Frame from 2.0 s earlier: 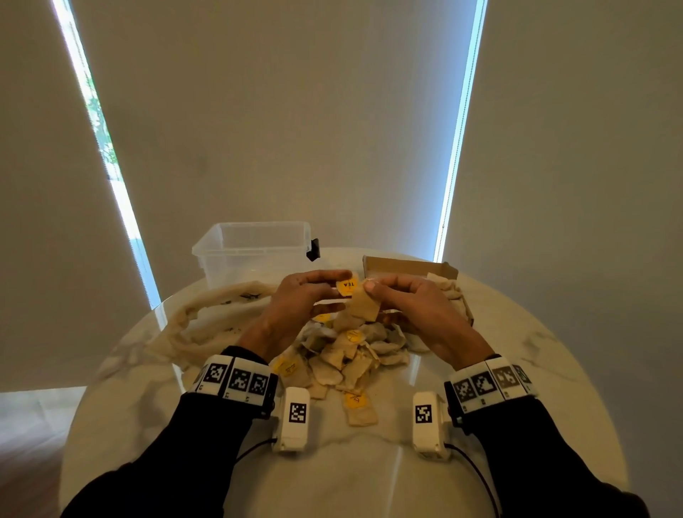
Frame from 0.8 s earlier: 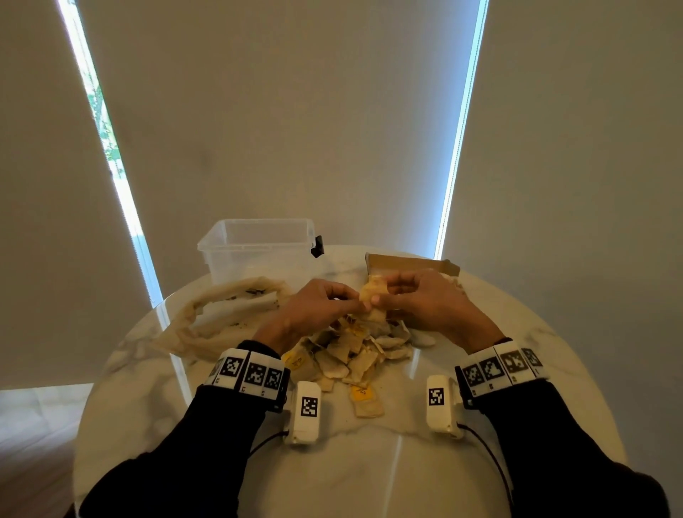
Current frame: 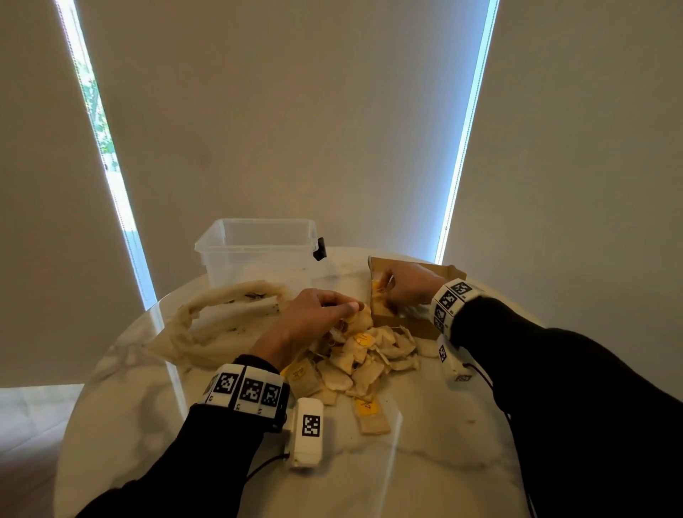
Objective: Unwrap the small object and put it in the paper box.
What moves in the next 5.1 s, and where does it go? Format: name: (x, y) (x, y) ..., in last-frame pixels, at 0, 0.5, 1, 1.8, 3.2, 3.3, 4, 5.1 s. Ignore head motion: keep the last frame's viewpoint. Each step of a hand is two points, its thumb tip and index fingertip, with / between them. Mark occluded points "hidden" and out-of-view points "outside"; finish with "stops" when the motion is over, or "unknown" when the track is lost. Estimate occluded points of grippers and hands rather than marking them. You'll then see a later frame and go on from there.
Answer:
tea bag with yellow tag: (360, 318) (360, 319) (359, 321) (357, 312) (360, 301) (362, 298) (374, 296) (382, 299)
left hand: (354, 300)/(360, 302) (355, 302)/(360, 302) (356, 304)/(360, 304) (355, 301)/(358, 275) (354, 294)/(354, 292) (356, 292)/(355, 293) (357, 296)/(358, 295) (340, 294)/(349, 291)
right hand: (390, 303)/(384, 294) (379, 310)/(378, 293) (381, 301)/(388, 275) (358, 289)/(359, 283) (367, 282)/(363, 281) (372, 279)/(368, 277) (380, 286)/(374, 276) (382, 286)/(379, 280)

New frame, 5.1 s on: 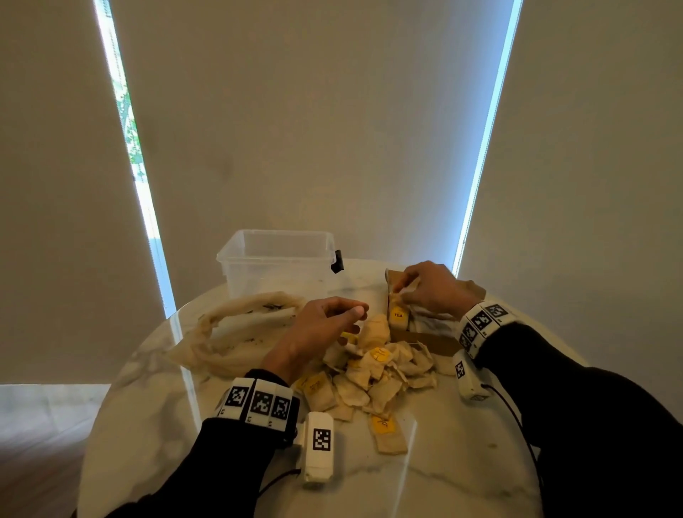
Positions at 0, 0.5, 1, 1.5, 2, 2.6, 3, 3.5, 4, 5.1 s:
tea bag with yellow tag: hidden (377, 307) (379, 313) (382, 314) (387, 313) (401, 300) (409, 292) (396, 302) (399, 314) hidden
tea bag with yellow tag: hidden hidden hidden hidden (345, 328) (376, 309) (360, 324) (356, 325) (357, 325) (372, 312)
left hand: (358, 307)/(366, 305) (363, 295)/(363, 291) (372, 316)/(369, 313) (343, 296)/(345, 288) (345, 320)/(333, 316) (378, 289)/(377, 289) (366, 304)/(366, 305) (365, 305)/(363, 305) (365, 305)/(363, 306) (366, 315)/(360, 300)
right hand: (398, 300)/(396, 294) (387, 293)/(387, 282) (390, 300)/(393, 287) (397, 309)/(391, 300) (395, 305)/(391, 296) (386, 306)/(383, 308) (410, 293)/(410, 280) (401, 323)/(397, 314) (401, 317)/(400, 302) (373, 294)/(375, 291)

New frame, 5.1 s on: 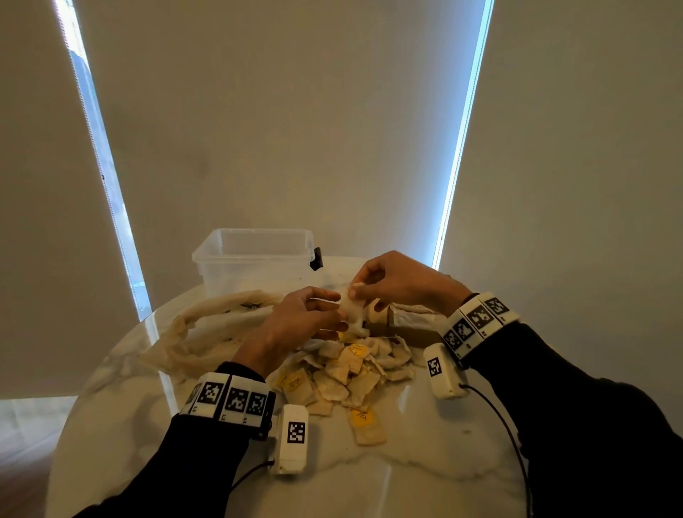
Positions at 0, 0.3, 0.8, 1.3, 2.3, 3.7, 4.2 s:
tea bag with yellow tag: (351, 309) (382, 298) (379, 302) stops
bunch of tea bags: hidden hidden hidden (324, 372) (340, 317) (331, 329) (334, 336)
left hand: (345, 312)/(340, 297) (331, 296)/(327, 288) (328, 299)/(325, 294) (310, 413)/(325, 360) (347, 285)/(365, 312) (336, 300)/(348, 310) (358, 303)/(355, 311)
right hand: (352, 291)/(354, 288) (380, 286)/(383, 282) (381, 290)/(381, 283) (348, 387)/(339, 358) (351, 316)/(350, 310) (365, 292)/(365, 283) (367, 289)/(363, 277)

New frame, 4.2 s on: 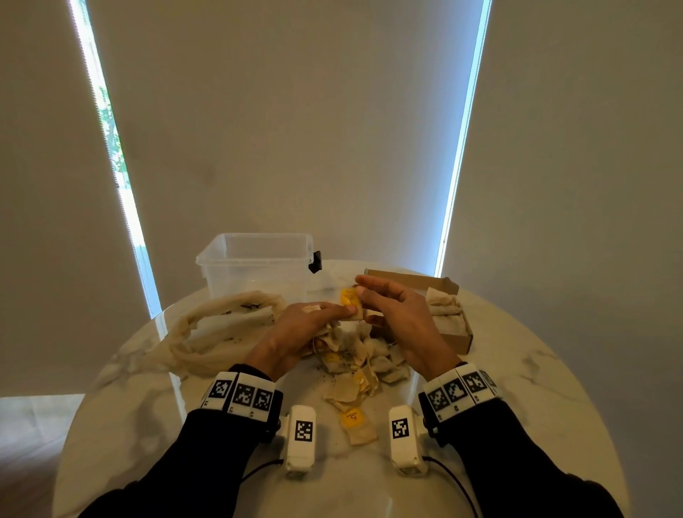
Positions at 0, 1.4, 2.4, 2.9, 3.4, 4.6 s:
tea bag with yellow tag: (351, 303) (416, 235) (397, 295) stops
left hand: (352, 306)/(350, 313) (345, 313)/(348, 321) (347, 314)/(350, 323) (348, 313)/(350, 322) (346, 305)/(338, 288) (327, 303)/(347, 313)
right hand: (361, 291)/(358, 280) (415, 235)/(412, 219) (400, 294)/(391, 285) (407, 276)/(399, 263) (384, 277)/(381, 271) (367, 289)/(366, 285)

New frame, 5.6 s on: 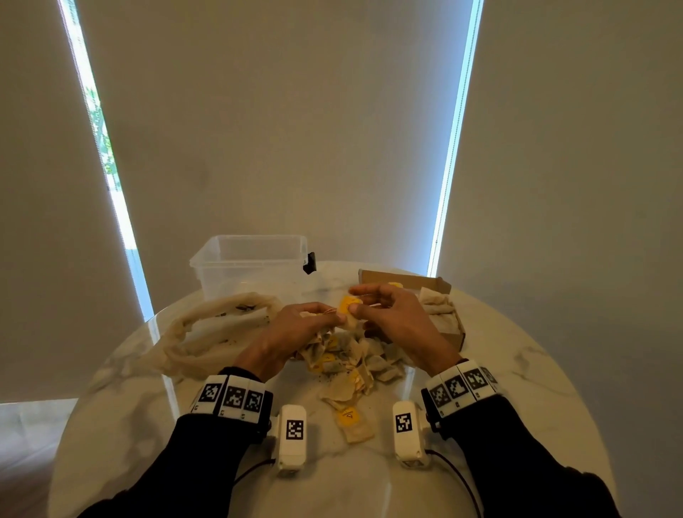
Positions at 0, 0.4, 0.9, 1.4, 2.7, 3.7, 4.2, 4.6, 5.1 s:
bunch of tea bags: (324, 348) (325, 347) (322, 346) (322, 345) (310, 341) (310, 339) (308, 340) (309, 341) (315, 344)
tea bag with yellow tag: (350, 310) (415, 280) (414, 296) (410, 294) stops
left hand: (346, 313)/(344, 316) (341, 309)/(340, 313) (339, 309)/(339, 314) (340, 309)/(340, 313) (332, 298)/(333, 302) (331, 294)/(333, 301) (326, 288)/(331, 296) (336, 303)/(334, 309) (344, 316)/(340, 318)
right hand: (353, 304)/(352, 288) (420, 271)/(421, 266) (420, 292)/(416, 285) (413, 284)/(411, 273) (345, 290)/(344, 288) (342, 297)/(345, 290) (342, 302)/(339, 288) (344, 294)/(340, 292) (348, 302)/(349, 291)

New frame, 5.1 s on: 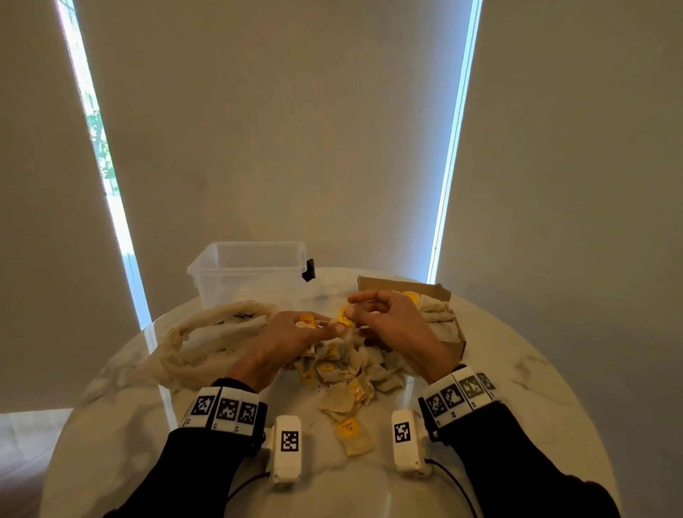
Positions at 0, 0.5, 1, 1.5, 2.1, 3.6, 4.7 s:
bunch of tea bags: (314, 354) (311, 354) (312, 352) (311, 351) (309, 339) (308, 348) (311, 349)
tea bag with yellow tag: (346, 317) (437, 293) (428, 299) stops
tea bag with yellow tag: (306, 320) (307, 321) (306, 320) (306, 319) (312, 315) (341, 316) (339, 311)
left hand: (343, 325)/(339, 327) (338, 319)/(335, 323) (338, 320)/(336, 321) (337, 317)/(335, 321) (293, 278)/(330, 311) (330, 309)/(333, 310) (333, 309)/(331, 313)
right hand: (348, 311)/(349, 299) (432, 294)/(435, 277) (430, 302)/(424, 290) (425, 311)/(428, 293) (322, 302)/(325, 298) (344, 300)/(348, 289) (346, 302)/(343, 295)

